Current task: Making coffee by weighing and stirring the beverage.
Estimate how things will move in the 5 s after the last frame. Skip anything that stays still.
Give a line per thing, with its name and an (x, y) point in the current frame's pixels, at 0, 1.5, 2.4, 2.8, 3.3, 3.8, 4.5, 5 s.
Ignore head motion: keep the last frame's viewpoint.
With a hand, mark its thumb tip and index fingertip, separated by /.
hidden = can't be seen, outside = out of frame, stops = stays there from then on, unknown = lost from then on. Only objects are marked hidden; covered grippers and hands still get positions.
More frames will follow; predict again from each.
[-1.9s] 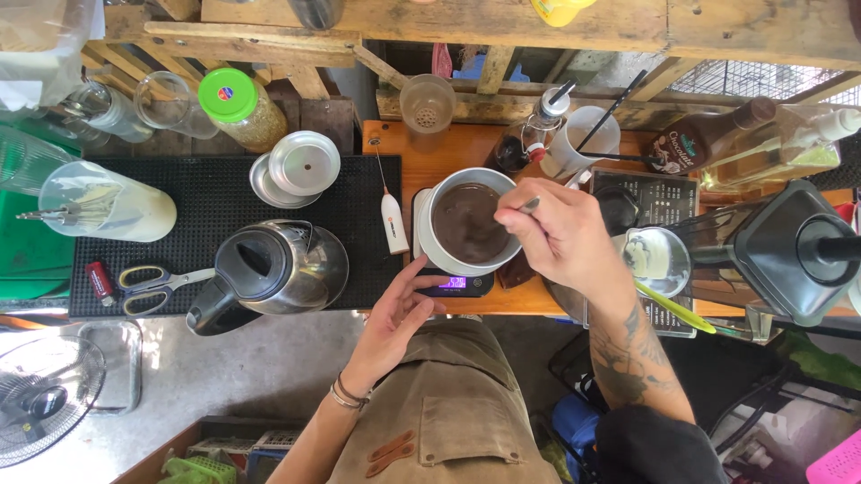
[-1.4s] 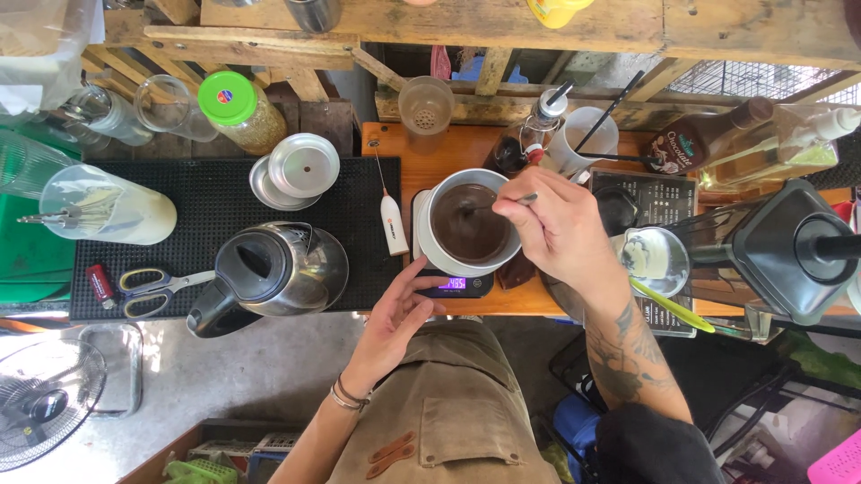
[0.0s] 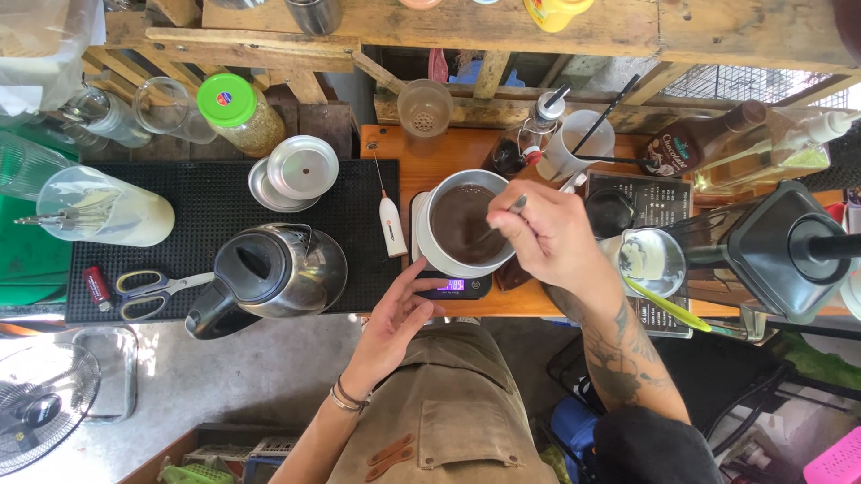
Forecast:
long metal bar spoon: (503, 219) (500, 228) (493, 208) (497, 213) (499, 207) (504, 203) (499, 207) (499, 197)

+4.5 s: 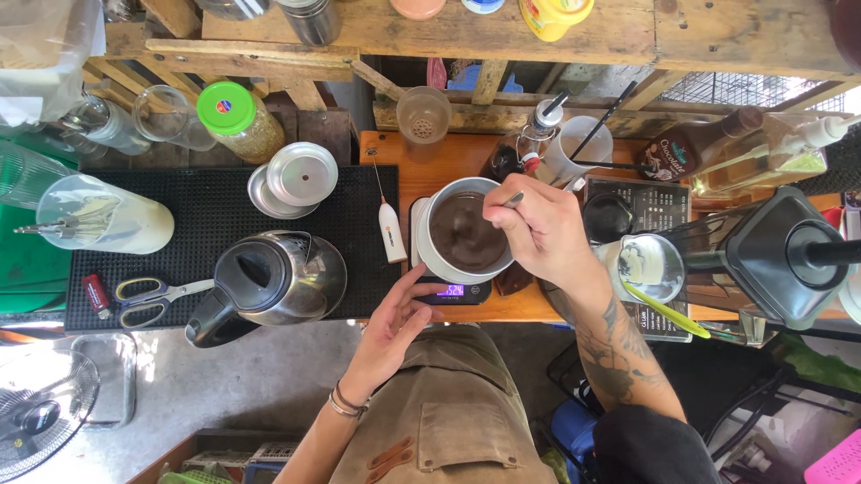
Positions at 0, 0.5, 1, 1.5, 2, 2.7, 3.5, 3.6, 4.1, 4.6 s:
long metal bar spoon: (498, 211) (497, 200) (500, 207) (499, 204) (497, 207) (497, 196) (497, 193) (509, 194) (489, 218) (498, 222)
right hand: (488, 207)/(495, 210) (488, 205)/(497, 207) (488, 206)/(497, 209) (488, 205)/(498, 205) (484, 208)/(494, 210) (486, 196)/(495, 197) (485, 192)/(494, 192) (495, 194)/(505, 196) (473, 223)/(482, 222) (485, 222)/(492, 224)

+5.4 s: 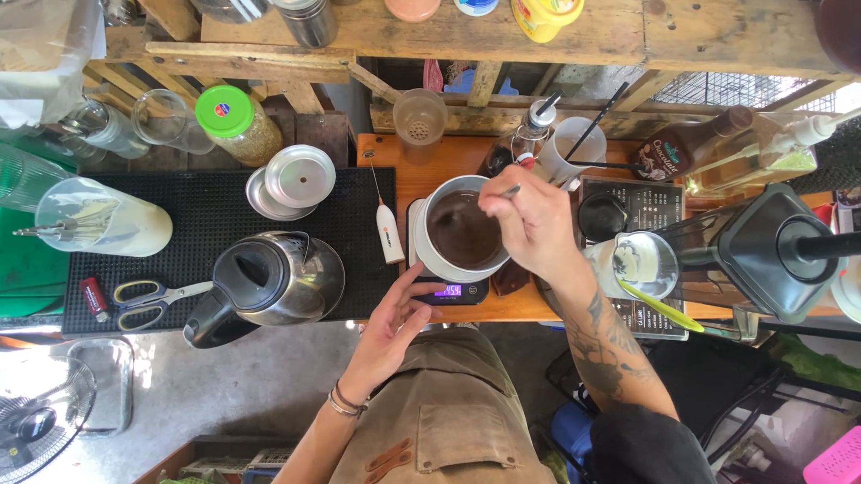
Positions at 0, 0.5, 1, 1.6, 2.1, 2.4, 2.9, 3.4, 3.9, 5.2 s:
long metal bar spoon: (495, 199) (495, 201) (490, 203) (493, 228) (498, 226) (499, 203) (511, 213) (499, 211) (554, 271) (561, 315)
left hand: (427, 311)/(422, 264) (427, 311)/(422, 266) (427, 311)/(423, 266) (428, 312)/(424, 265) (425, 313)/(422, 267) (423, 315)/(421, 268) (418, 317)/(416, 271) (408, 328)/(413, 284) (403, 343)/(416, 302) (470, 341)/(482, 308)
right hand: (485, 194)/(490, 203) (485, 200)/(492, 205) (479, 203)/(483, 208) (478, 230)/(486, 232) (487, 220)/(493, 226) (488, 200)/(495, 205) (496, 207)/(502, 215) (492, 206)/(498, 212) (624, 316)/(592, 285) (611, 390)/(604, 362)

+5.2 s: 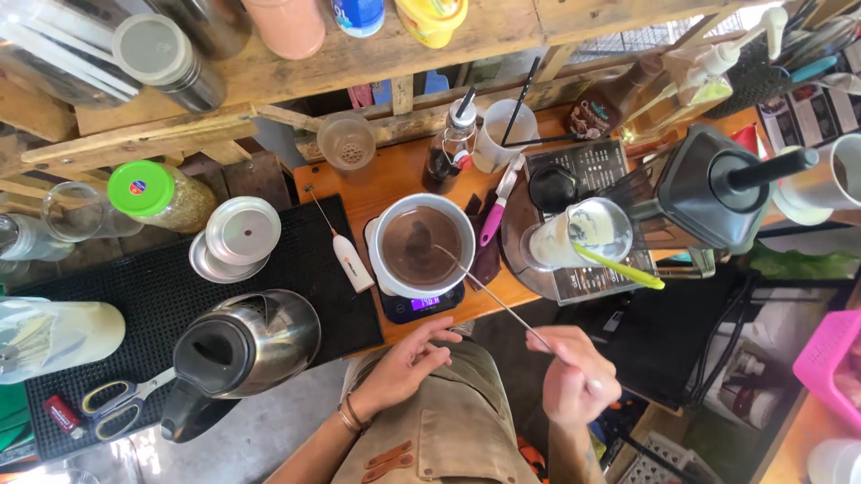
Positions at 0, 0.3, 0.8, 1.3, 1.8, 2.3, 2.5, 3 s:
long metal bar spoon: (509, 311) (494, 283) (550, 153) (527, 122) hidden hidden hidden hidden
white mixing cup: (421, 246) (421, 246) (421, 246) (421, 246) (436, 240) stops
left hand: (443, 354)/(449, 318) (461, 341)/(465, 310) (431, 326)/(432, 297) (417, 327)/(418, 299) (364, 265)/(370, 239) (361, 236)/(380, 203) (363, 236)/(382, 205) (364, 237)/(385, 209)
right hand: (568, 370)/(557, 345) (561, 333)/(549, 310) (557, 179)/(558, 159) (541, 138)/(554, 119) (493, 218)/(469, 208) (482, 228)/(473, 217) (480, 228)/(476, 218) (475, 228)/(463, 224)

